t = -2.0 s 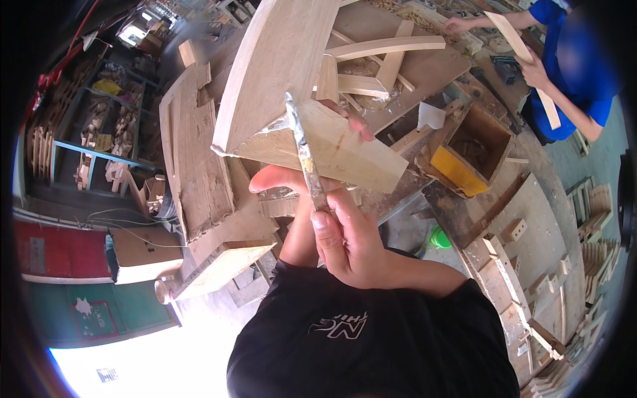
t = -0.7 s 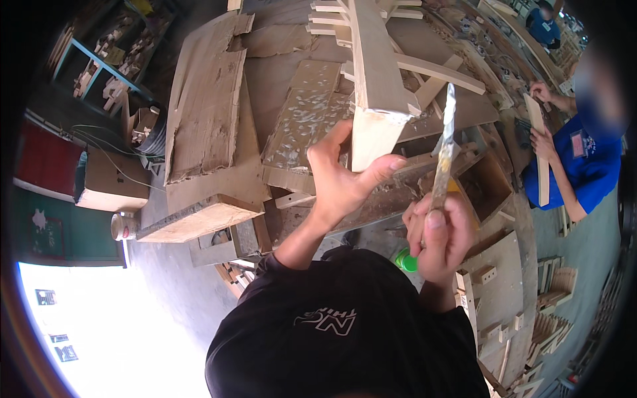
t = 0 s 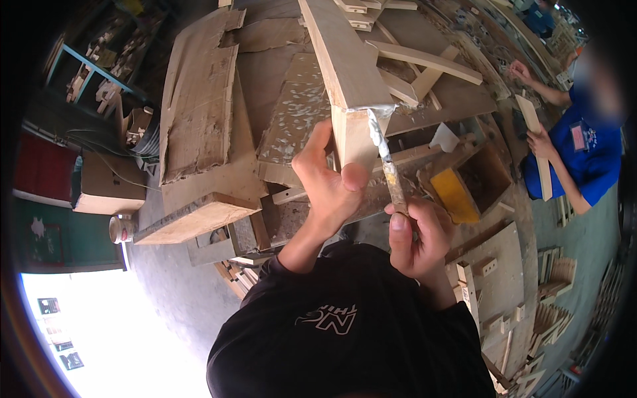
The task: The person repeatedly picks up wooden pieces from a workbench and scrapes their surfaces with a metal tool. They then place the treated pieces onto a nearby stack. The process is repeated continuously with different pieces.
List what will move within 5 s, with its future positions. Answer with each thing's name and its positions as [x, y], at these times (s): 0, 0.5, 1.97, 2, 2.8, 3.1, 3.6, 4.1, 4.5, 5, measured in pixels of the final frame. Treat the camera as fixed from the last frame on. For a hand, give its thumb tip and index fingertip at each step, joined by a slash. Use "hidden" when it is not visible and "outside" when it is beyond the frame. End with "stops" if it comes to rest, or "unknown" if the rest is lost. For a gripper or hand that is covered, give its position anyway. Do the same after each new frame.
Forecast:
L-shaped wooden piece: [353, 75] [354, 73] [239, 170] [246, 168] [279, 152] [278, 151] [282, 146] [294, 145] [312, 152] [321, 160]
narrow metal scraper: [389, 169] [396, 166] [379, 170] [380, 169] [379, 180] [381, 187] [364, 200] [366, 199] [358, 197] [367, 190]
left hand: [367, 167]/[348, 128] [365, 165]/[350, 125] [262, 225]/[263, 179] [268, 222]/[266, 180] [307, 203]/[302, 191] [307, 203]/[302, 191] [312, 198]/[302, 188] [323, 195]/[306, 177] [336, 207]/[319, 186] [344, 216]/[326, 194]
right hand: [391, 215]/[391, 204] [396, 210]/[397, 200] [383, 185]/[385, 174] [382, 185]/[385, 173] [381, 191]/[383, 179] [384, 199]/[385, 187] [367, 212]/[369, 197] [394, 220]/[385, 202] [393, 210]/[384, 193] [404, 197]/[394, 176]

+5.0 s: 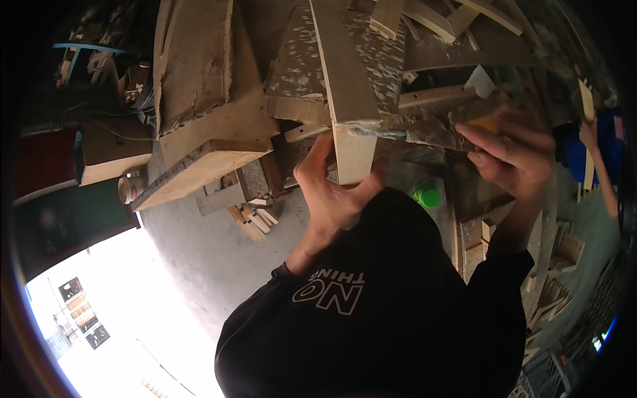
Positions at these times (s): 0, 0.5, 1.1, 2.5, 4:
L-shaped wooden piece: [350, 92] [357, 93] [347, 89] [318, 90] [367, 85]
narrow metal scraper: [418, 138] [444, 124] [444, 108] [431, 99] [459, 142]
left hand: [380, 165]/[357, 135] [384, 169]/[364, 139] [384, 166]/[365, 138] [363, 161]/[347, 142] [396, 167]/[372, 139]
right hand: [464, 153]/[460, 126] [480, 136]/[485, 113] [500, 134]/[501, 118] [444, 107]/[450, 105] [507, 167]/[517, 144]

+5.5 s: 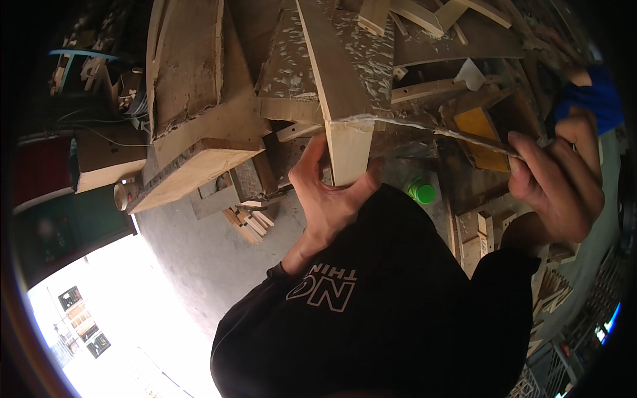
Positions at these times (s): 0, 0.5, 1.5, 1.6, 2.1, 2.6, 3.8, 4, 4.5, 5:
L-shaped wooden piece: [342, 88] [324, 98] [356, 82] [363, 77] [374, 61] [406, 56] [390, 25] [378, 23] outside [254, 16]
narrow metal scraper: [450, 133] [458, 142] [457, 137] [465, 128] [505, 129] [496, 118] [492, 89] [496, 94] [429, 74] [443, 51]
left hand: [377, 166]/[351, 137] [367, 172]/[345, 144] [384, 157]/[349, 126] [391, 155]/[351, 123] [387, 135]/[332, 95] [359, 124]/[340, 78] [289, 73]/[293, 20] [281, 67]/[277, 16] [250, 57]/[206, 25] [251, 59]/[176, 47]
right hand: [515, 150]/[521, 126] [509, 163]/[518, 143] [516, 160]/[517, 132] [517, 156]/[518, 129] [546, 155]/[551, 135] [565, 143]/[576, 125] [565, 127]/[572, 111] [561, 124]/[567, 107] [457, 84]/[457, 77] [457, 62]/[462, 66]

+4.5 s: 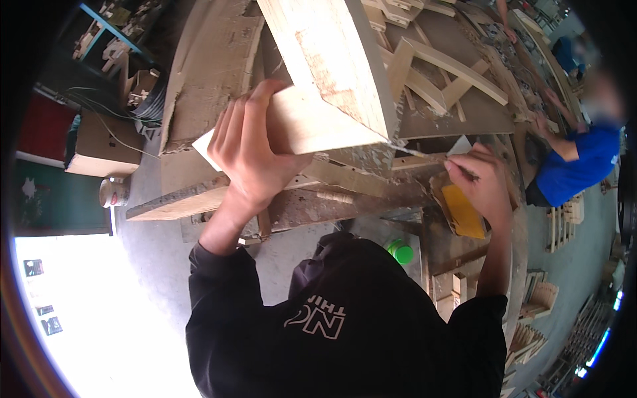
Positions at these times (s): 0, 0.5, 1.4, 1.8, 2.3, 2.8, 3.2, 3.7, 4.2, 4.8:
L-shaped wooden piece: [338, 75] [327, 97] [373, 175] [491, 302] [470, 363] [446, 341] [448, 342] [453, 357] stops
narrow metal scraper: [430, 156] [444, 137] [563, 230] [563, 295] [535, 391] [483, 387] outside outside outside [465, 396]
left hand: [300, 120]/[278, 82] [312, 130]/[259, 97] [412, 265]/[447, 196] [462, 290]/[506, 260] [472, 368]/[474, 389] [436, 329]/[457, 327] [444, 327]/[458, 331] [449, 288]/[460, 262] [446, 294]/[459, 279] [442, 322]/[464, 317]
right hand: [451, 166]/[452, 160] [455, 147]/[458, 150] [539, 224]/[527, 224] [586, 268]/[597, 264] [522, 377]/[527, 378] [476, 395]/outside outside [475, 382]/[465, 394] [469, 380]/[463, 397] [467, 374]/outside

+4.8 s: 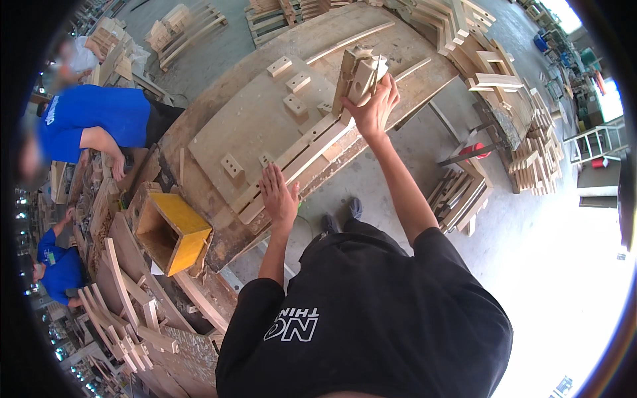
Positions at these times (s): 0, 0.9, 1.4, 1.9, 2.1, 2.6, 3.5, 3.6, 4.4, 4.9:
L-shaped wooden piece: [323, 147] [330, 146] [338, 150] [365, 152] [421, 138] [492, 113] [524, 36] [523, 30] [506, 10] [486, 10]
narrow metal scraper: [378, 74] [385, 81] [461, 156] [487, 172] [499, 179] [543, 179] [569, 54] [551, 30] [517, 14] [497, 9]
left hand: [298, 182]/[276, 163] [314, 187]/[291, 161] [316, 181]/[300, 162] [341, 197]/[324, 183] [398, 179]/[386, 163] [473, 139]/[469, 121] [504, 11]/[519, 19] [507, 8]/[520, 19] outside/[512, 4] [464, 15]/[468, 1]
right hand: [344, 98]/[386, 70] [349, 98]/[389, 71] [445, 156]/[434, 153] [451, 187]/[448, 186] [488, 185]/[484, 186] [532, 181]/[529, 184] [560, 54]/[551, 53] [542, 30]/[535, 32] [505, 15]/[506, 19] [485, 1]/[481, 5]

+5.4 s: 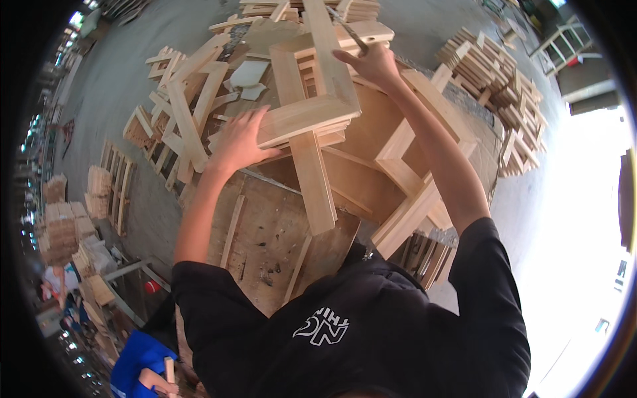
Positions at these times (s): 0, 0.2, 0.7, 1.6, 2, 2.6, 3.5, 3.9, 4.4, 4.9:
L-shaped wooden piece: [336, 88] [327, 96] [332, 94] [288, 148] [288, 148] hidden hidden hidden hidden hidden
narrow metal scraper: [350, 33] [323, 45] [324, 36] [324, 339] [326, 396] outside outside stops
left hand: [279, 148]/[266, 104] [254, 141]/[251, 107] [263, 144]/[259, 110] [345, 352]/[332, 349] [348, 383]/[345, 384] outside outside outside outside outside
right hand: [333, 58]/[363, 69] [309, 76]/[339, 78] [317, 75]/[343, 67] [331, 344]/[332, 341] [337, 393]/[341, 387] outside outside outside stops

